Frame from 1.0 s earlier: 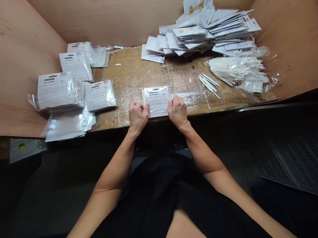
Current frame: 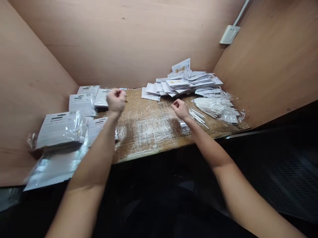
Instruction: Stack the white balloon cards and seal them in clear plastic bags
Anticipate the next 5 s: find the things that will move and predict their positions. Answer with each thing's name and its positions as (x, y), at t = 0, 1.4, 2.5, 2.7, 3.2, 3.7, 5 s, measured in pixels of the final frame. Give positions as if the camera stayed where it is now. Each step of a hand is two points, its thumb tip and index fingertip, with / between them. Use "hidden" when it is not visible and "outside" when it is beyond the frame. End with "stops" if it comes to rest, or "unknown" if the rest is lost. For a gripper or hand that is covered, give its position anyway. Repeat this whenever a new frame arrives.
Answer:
stack of white balloon cards: hidden (153, 101) (152, 102) (152, 103) (136, 98) (136, 100) (151, 109)
small bunch of white balloon cards: hidden hidden hidden (161, 92) (157, 94) (156, 95) (173, 118)
left hand: (124, 90)/(126, 94) (152, 109)/(149, 105) (147, 103)/(152, 104) (151, 107)/(150, 105) (142, 102)/(139, 100) (146, 103)/(142, 101) (153, 110)/(152, 109)
right hand: (172, 105)/(173, 107) (159, 107)/(159, 92) (159, 98)/(160, 97) (164, 95)/(165, 97) (162, 100)/(162, 99) (162, 101)/(162, 99) (180, 94)/(181, 90)

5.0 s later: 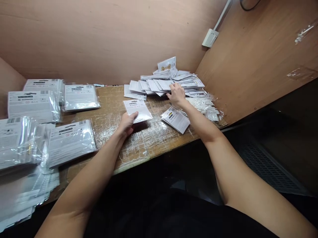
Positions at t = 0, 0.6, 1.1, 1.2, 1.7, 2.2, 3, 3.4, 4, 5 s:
stack of white balloon cards: (138, 110) (138, 110) (138, 102) (136, 97) (139, 99) (152, 111) (166, 139) (164, 134) (154, 133) (104, 126)
small bunch of white balloon cards: (176, 120) (176, 120) (176, 120) (176, 120) (176, 120) (176, 120) (180, 122) (187, 116) (186, 109) hidden
left hand: (140, 112)/(139, 110) (129, 102)/(136, 109) (137, 108)/(135, 105) (131, 104)/(130, 102) (129, 100)/(132, 107) unknown
right hand: (168, 93)/(169, 89) (161, 99)/(158, 95) (146, 104)/(152, 92) (146, 94)/(149, 92) (147, 96)/(149, 94) (152, 114)/(152, 109) (173, 110)/(178, 110) (181, 118)/(184, 113) (186, 107)/(186, 109) (162, 101)/(165, 104)

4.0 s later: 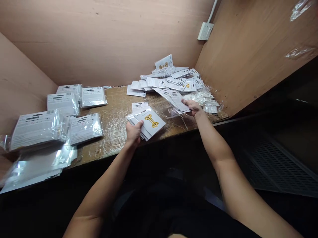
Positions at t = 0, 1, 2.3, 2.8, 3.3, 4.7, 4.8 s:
stack of white balloon cards: (147, 123) (105, 116) (124, 123) (116, 122) (161, 162) (178, 164) (176, 165)
clear plastic bag: (175, 114) (175, 114) (175, 114) (175, 114) (175, 114) (157, 133) (157, 131)
left hand: (142, 120)/(136, 117) (107, 115)/(98, 116) (123, 132)/(110, 118) (120, 122)/(115, 122) (155, 156)/(155, 144) (158, 145)/(154, 144) (161, 149)/(154, 145)
right hand: (178, 100)/(179, 102) (156, 95)/(160, 98) (133, 130)/(131, 110) (125, 128)/(128, 118) unknown

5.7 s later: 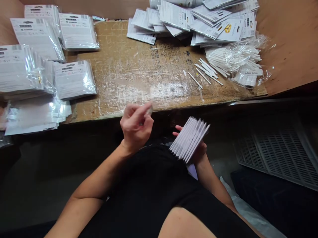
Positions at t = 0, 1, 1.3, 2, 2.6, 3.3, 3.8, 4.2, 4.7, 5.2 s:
stack of white balloon cards: hidden (182, 106) (188, 131) (175, 135) (175, 133) (183, 122) (183, 110) (180, 94) (147, 72) (145, 73)
clear plastic bag: (164, 95) (159, 99) (153, 95) (161, 99) (167, 98) (169, 91) (169, 68) (176, 61) (151, 57) (146, 54)
left hand: (153, 114)/(153, 106) (157, 125)/(153, 118) (159, 117)/(156, 114) (162, 118)/(159, 117) (159, 114)/(163, 119) (156, 111)/(163, 113) (156, 97)/(164, 102) (157, 74)/(160, 79) (140, 67)/(131, 58) (127, 67)/(134, 73)

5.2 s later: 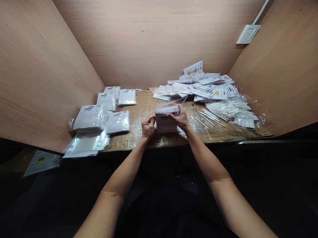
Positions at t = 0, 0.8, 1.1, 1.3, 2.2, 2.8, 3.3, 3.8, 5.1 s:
clear plastic bag: (167, 109) (164, 115) (165, 112) (164, 115) (165, 128) (169, 128) (165, 119) (166, 119) (166, 127)
left hand: (156, 116)/(158, 119) (160, 127)/(156, 114) (160, 122)/(157, 112) (158, 115)/(154, 113) (161, 116)/(158, 114) (171, 122)/(171, 112) (171, 126)/(174, 115) (170, 127)/(175, 116) (170, 136)/(176, 124)
right hand: (166, 116)/(173, 109) (172, 123)/(172, 118) (171, 121)/(172, 118) (171, 121)/(173, 118) (173, 129)/(176, 122) (163, 143)/(163, 146) (166, 133)/(163, 135) (163, 135)/(162, 137) (187, 153)/(188, 159)

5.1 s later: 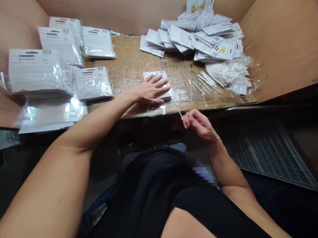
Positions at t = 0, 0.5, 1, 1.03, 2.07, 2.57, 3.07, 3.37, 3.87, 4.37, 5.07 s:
stack of white balloon cards: (157, 87) (157, 98) (157, 98) (157, 98) (139, 71) (87, 46) stops
clear plastic bag: (158, 94) (158, 105) (157, 98) (157, 98) (139, 71) (87, 46) stops
loose bunch of white balloon cards: hidden hidden hidden hidden hidden (200, 0) outside (184, 11) (163, 59) (147, 5) (164, 54)
left hand: (164, 103)/(171, 89) (148, 123)/(157, 109) (150, 104)/(147, 112) (149, 102)/(146, 112) (129, 62)/(123, 69) (143, 52)/(141, 52) (150, 62)/(151, 63) (151, 61)/(151, 62) (155, 46)/(160, 59) (155, 40)/(149, 34) (161, 70)/(159, 53)
right hand: (184, 119)/(184, 125) (185, 122)/(180, 117) (174, 103)/(171, 110) (173, 101)/(172, 109) (166, 76)/(166, 77) (182, 60)/(184, 46) (186, 22)/(186, 15) (188, 16)/(187, 16) (171, 73)/(171, 76) unknown

